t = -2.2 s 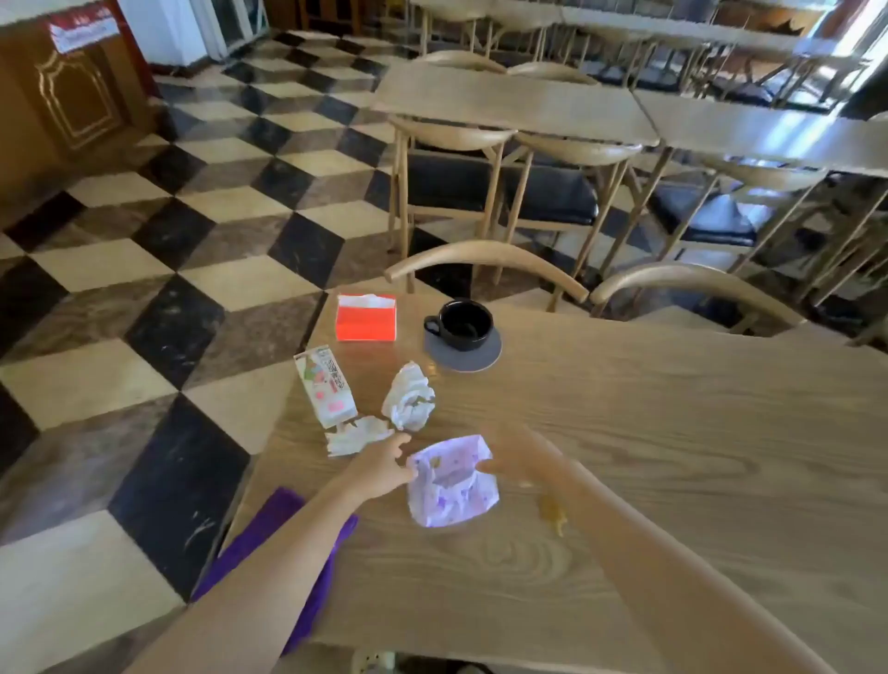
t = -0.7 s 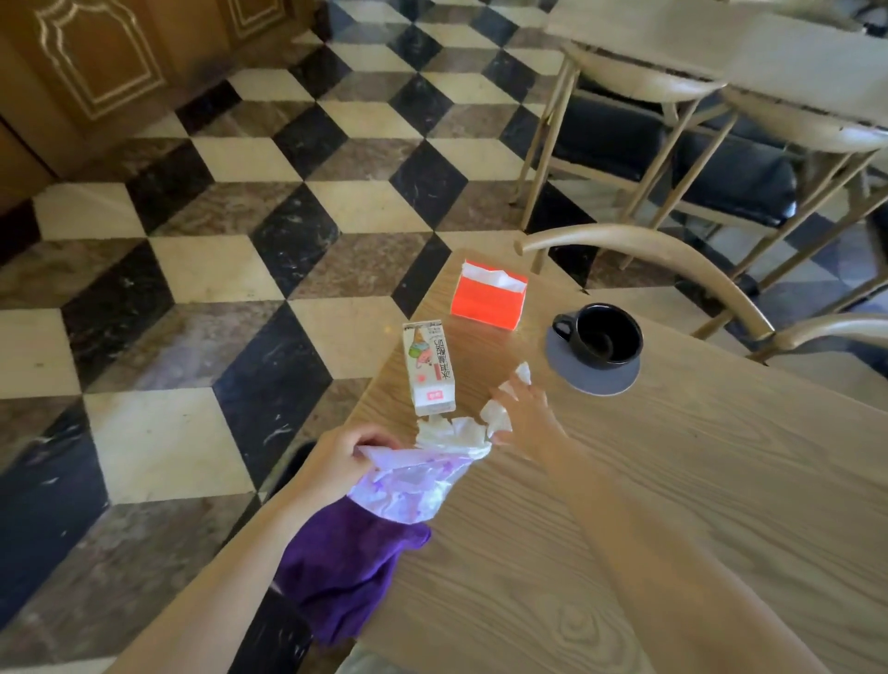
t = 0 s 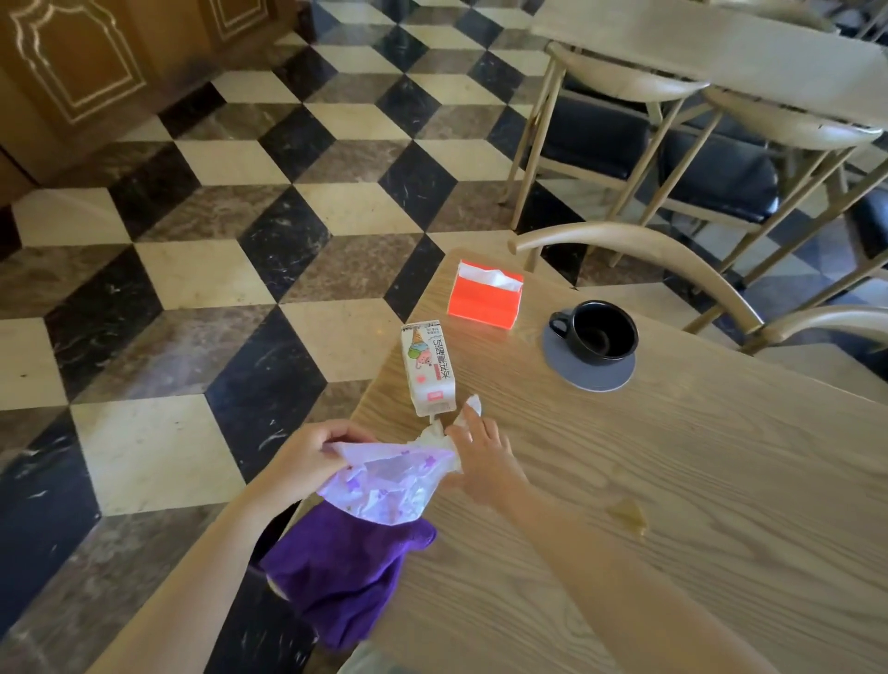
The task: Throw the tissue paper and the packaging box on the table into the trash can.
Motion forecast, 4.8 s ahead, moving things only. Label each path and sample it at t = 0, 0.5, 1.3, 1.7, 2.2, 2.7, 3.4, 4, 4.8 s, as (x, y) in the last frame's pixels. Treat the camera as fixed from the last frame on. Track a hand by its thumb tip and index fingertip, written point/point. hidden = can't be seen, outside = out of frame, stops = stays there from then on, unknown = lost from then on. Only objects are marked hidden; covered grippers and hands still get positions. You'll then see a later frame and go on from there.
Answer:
lilac and white paper wrapper: (387, 481) (394, 457) (402, 387) (334, 399) (296, 421) (209, 443) (233, 472) (266, 495) (254, 511)
crumpled white tissue: (468, 414) (467, 385) (372, 420) (331, 427) (302, 450) (249, 466) (250, 511) (281, 511) hidden
crumpled white tissue: (434, 438) (438, 374) (354, 399) (313, 398) (283, 423) (229, 451) (248, 496) (273, 504) hidden
small white drink carton: (429, 367) (429, 367) (429, 367) (429, 367) (423, 358) (268, 395) (275, 452) (296, 478) (280, 473)
left hand: (354, 458)/(379, 452) (375, 431)/(381, 422) (392, 410)/(399, 383) (325, 411)/(331, 385) (288, 431)/(293, 423) (225, 447)/(219, 442) (239, 482)/(236, 476) (266, 504)/(258, 494) (249, 441)/(256, 439)
right hand: (442, 475)/(452, 429) (456, 391)/(451, 355) (339, 440)/(379, 366) (397, 364)/(446, 327) (410, 375)/(440, 318) (269, 415)/(281, 365) (268, 458)/(286, 432) (305, 486)/(311, 457) (295, 427)/(298, 403)

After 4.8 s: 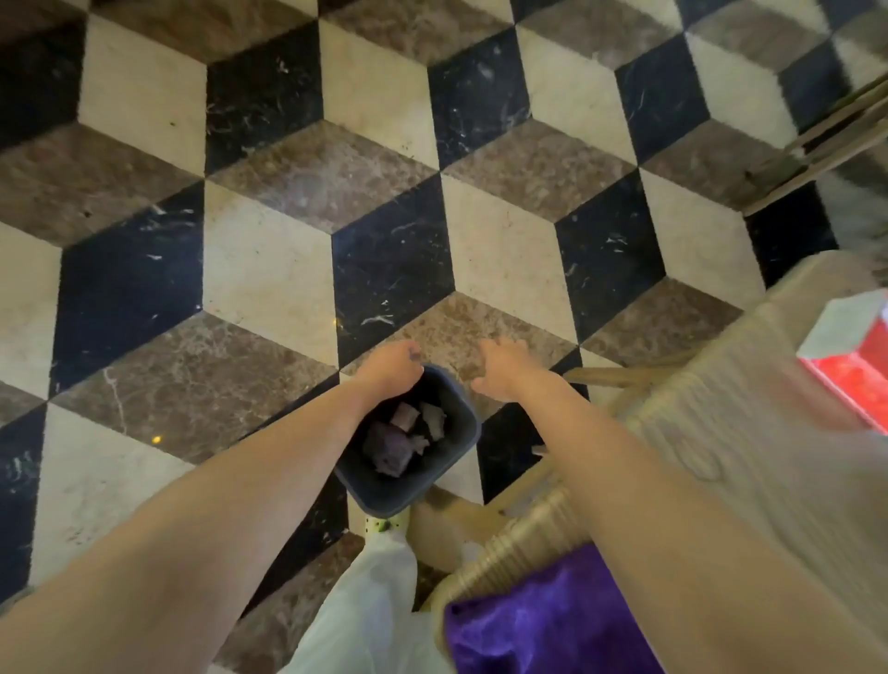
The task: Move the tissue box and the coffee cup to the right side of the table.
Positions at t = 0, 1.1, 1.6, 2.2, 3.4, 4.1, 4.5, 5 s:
red tissue box: (852, 357) (852, 357) (860, 360) outside outside outside stops
left hand: (415, 364)/(416, 359) outside/(863, 299) outside/(863, 338) outside outside outside outside outside
right hand: (475, 378)/(482, 343) outside outside outside outside outside outside outside

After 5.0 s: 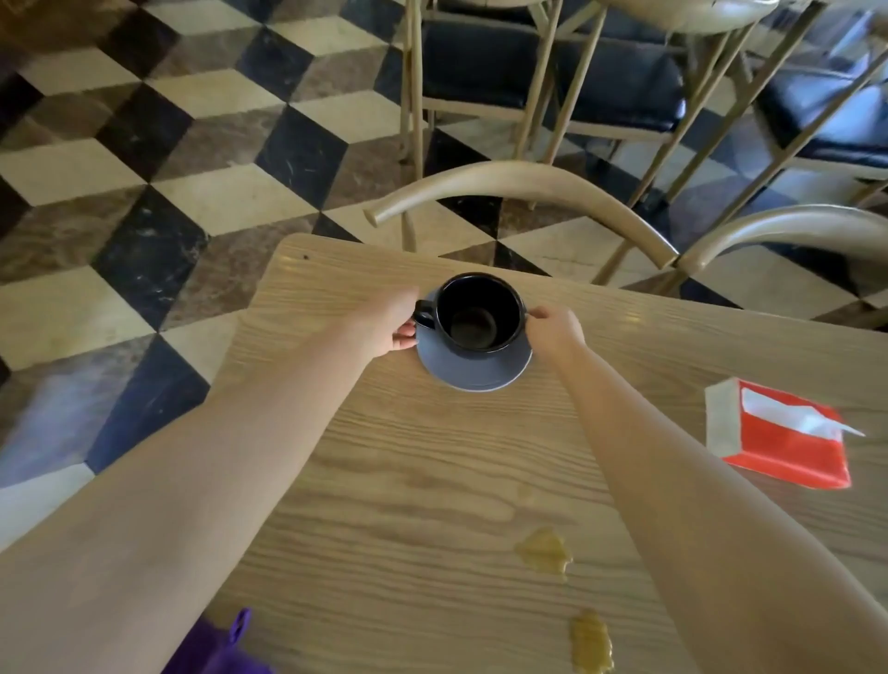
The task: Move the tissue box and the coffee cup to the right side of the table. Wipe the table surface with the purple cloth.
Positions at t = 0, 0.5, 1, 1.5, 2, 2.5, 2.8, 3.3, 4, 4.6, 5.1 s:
black coffee cup with gray saucer: (476, 325) (479, 326) (617, 398) (785, 555) (858, 640) (839, 628) stops
purple cloth: (215, 650) (215, 650) (215, 650) (215, 650) (215, 650) (215, 650) (215, 650) (215, 650) (215, 650) outside (310, 554)
left hand: (416, 295)/(425, 311) (431, 290)/(440, 301) (573, 359)/(580, 370) (733, 531)/(730, 526) (803, 621)/(772, 589) (795, 609)/(762, 586) (780, 575)/(803, 612) (505, 525)/(478, 452) outside/(119, 661) outside/(97, 648) (241, 618)/(262, 539)
right hand: (528, 317)/(519, 325) (524, 323)/(513, 314) (665, 398)/(657, 393) (852, 552)/(837, 529) outside outside/(880, 624) outside (658, 527)/(650, 430) outside/(215, 617) outside/(214, 626) (340, 591)/(329, 595)

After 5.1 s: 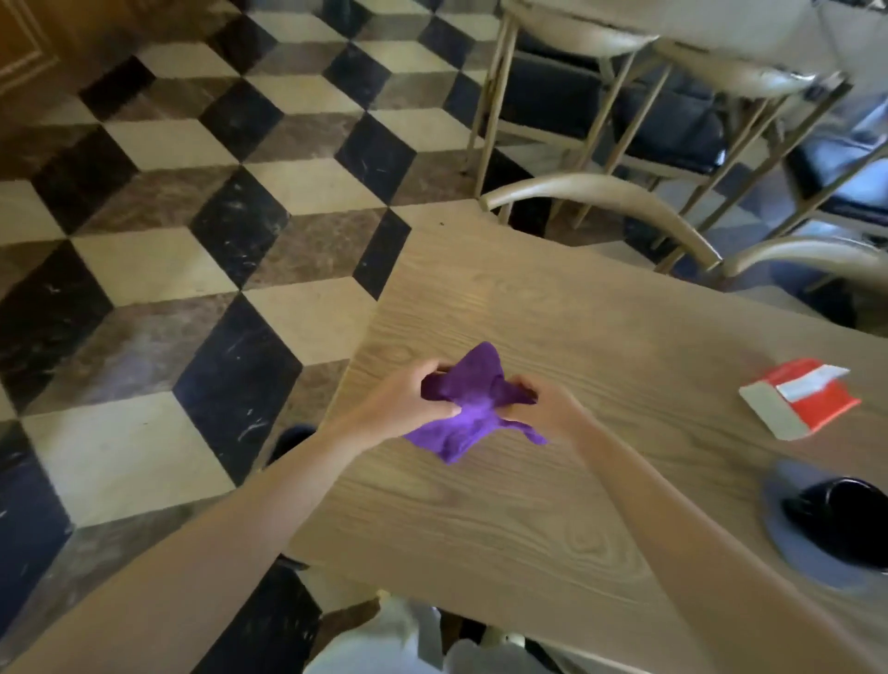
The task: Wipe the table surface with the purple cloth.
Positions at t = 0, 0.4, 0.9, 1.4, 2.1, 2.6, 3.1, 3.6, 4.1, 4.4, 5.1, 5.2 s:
purple cloth: (472, 403) (665, 452) (650, 464) (635, 464) (634, 312) (636, 300) (630, 314) (518, 263) (450, 256) (497, 286) (597, 325) (610, 335)
left hand: (458, 409)/(464, 372) (654, 438)/(656, 407) (567, 385)/(569, 362) (541, 341)/(526, 307) (547, 340)/(527, 307) (549, 342)/(531, 305) (549, 340)/(530, 305) (437, 334)/(436, 302) (417, 370)/(413, 333) stops
right hand: (503, 417)/(507, 409) (699, 437)/(702, 441) (607, 473)/(626, 435) (585, 467)/(608, 432) (599, 304)/(610, 283) (604, 288)/(608, 271) (601, 299)/(608, 281) (488, 242)/(500, 230) (417, 252)/(421, 235) (466, 285)/(468, 265) (575, 330)/(581, 312) (588, 336)/(595, 319)

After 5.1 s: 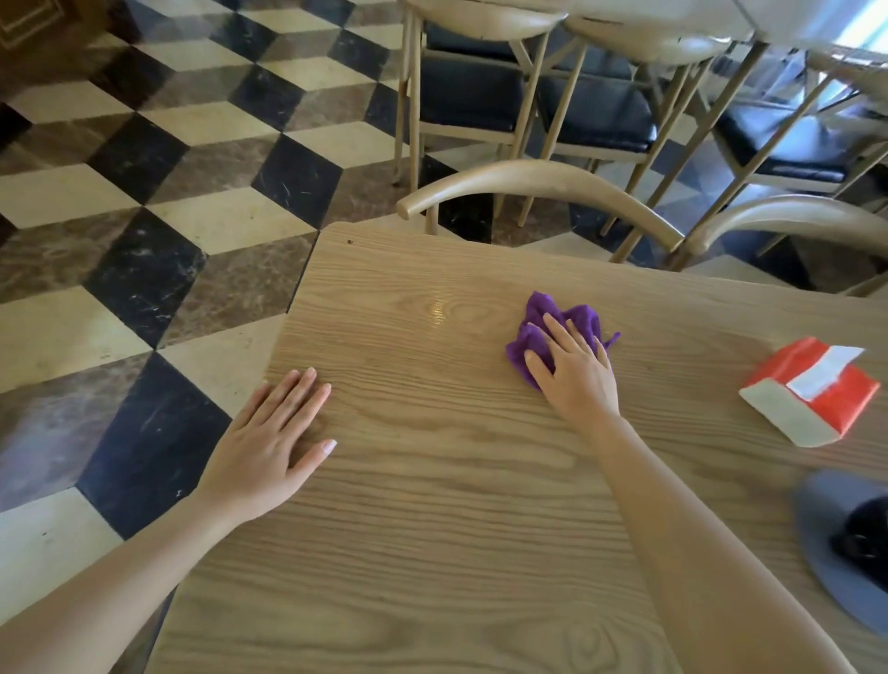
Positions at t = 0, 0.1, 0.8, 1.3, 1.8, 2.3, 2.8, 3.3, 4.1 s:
purple cloth: (558, 339) (575, 349) (466, 362) (333, 373) (381, 390) (530, 407) (605, 486) (347, 456) (460, 562)
left hand: (328, 439)/(317, 387) (329, 439)/(317, 385) (319, 444)/(307, 394) (272, 579)/(258, 512) (287, 605)/(272, 525) (292, 607)/(270, 527) (288, 607)/(266, 523) (263, 656)/(258, 566) outside/(234, 601)
right hand: (531, 352)/(536, 326) (548, 357)/(554, 332) (417, 345)/(438, 327) (278, 389)/(293, 353) (339, 439)/(342, 407) (496, 448)/(491, 406) (550, 474)/(567, 449) (281, 462)/(312, 423) (398, 610)/(411, 547)

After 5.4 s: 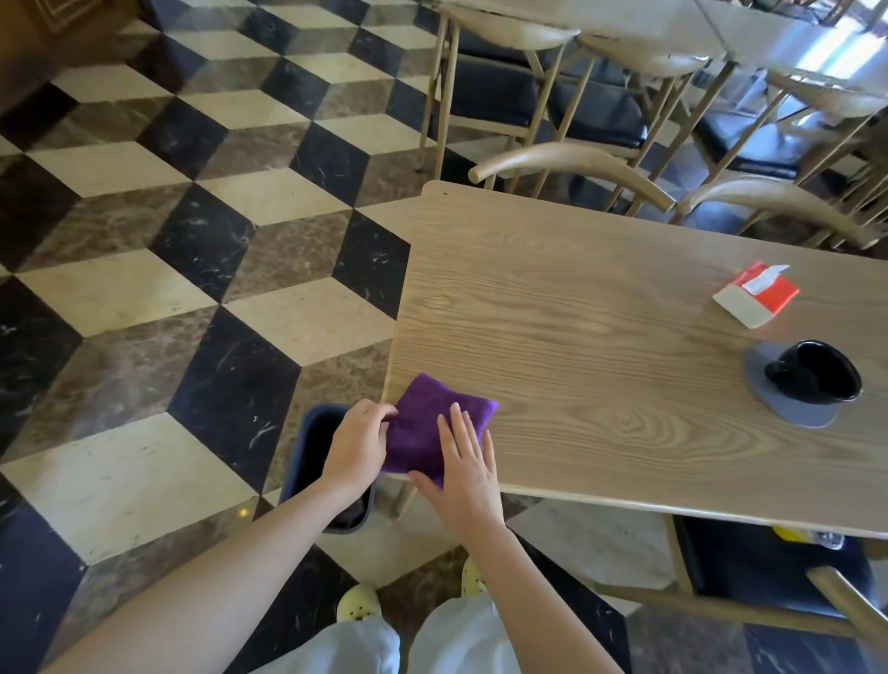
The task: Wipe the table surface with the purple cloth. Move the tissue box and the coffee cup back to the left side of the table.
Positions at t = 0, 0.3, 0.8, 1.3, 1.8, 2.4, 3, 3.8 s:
red tissue box: (756, 293) (756, 293) (756, 293) (756, 293) (751, 294) (684, 268) (505, 232) (474, 231)
purple cloth: (436, 428) (433, 430) (416, 434) stops
left hand: (383, 419)/(393, 408) (400, 405)/(401, 392) (524, 342)/(507, 342) (721, 289)/(697, 270) (785, 320)/(738, 267) (697, 282)/(674, 242) (499, 243)/(496, 197) (472, 241)/(476, 189)
right hand: (411, 465)/(443, 409) (414, 446)/(448, 396) (569, 387)/(572, 386) (779, 291)/(766, 289) (787, 290)/(779, 284) (720, 268)/(723, 269) (550, 238)/(550, 233) (516, 228)/(513, 241)

